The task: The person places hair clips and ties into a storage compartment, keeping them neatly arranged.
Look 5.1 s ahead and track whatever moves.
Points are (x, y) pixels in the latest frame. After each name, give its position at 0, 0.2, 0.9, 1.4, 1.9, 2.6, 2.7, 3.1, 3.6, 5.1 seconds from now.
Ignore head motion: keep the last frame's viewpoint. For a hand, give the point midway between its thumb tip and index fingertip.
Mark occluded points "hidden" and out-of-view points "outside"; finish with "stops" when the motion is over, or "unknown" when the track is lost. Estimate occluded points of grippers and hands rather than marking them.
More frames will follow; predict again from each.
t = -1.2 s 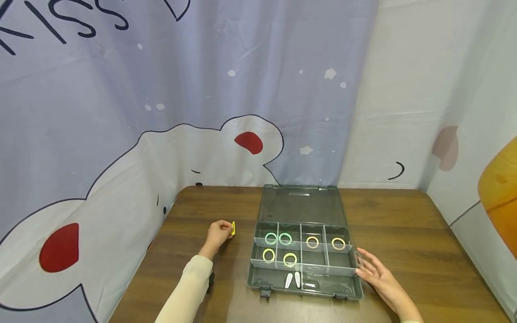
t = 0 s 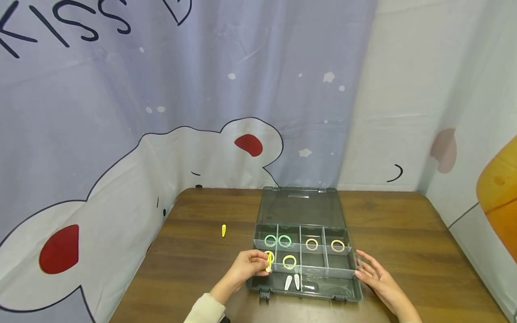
yellow hair clip: (269, 261) (273, 269) (274, 276) (281, 283) stops
yellow hair clip: (224, 231) (224, 231) (224, 231) (224, 231) (224, 231) (224, 231) (224, 231) (224, 230) (224, 229) (242, 235)
left hand: (266, 260) (270, 267) (271, 274) (270, 275) (256, 259) (218, 229) (217, 228) (218, 227) (223, 228) (240, 231)

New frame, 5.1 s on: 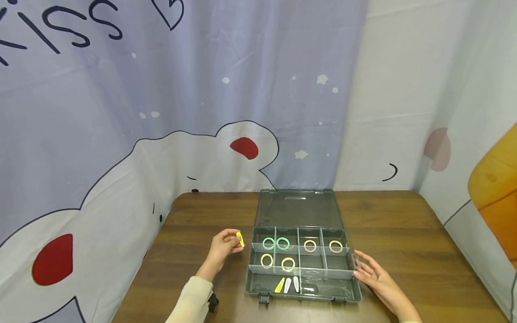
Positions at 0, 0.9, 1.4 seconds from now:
yellow hair clip: (240, 239) (269, 276) (271, 281)
left hand: (238, 235) (266, 272) (266, 277)

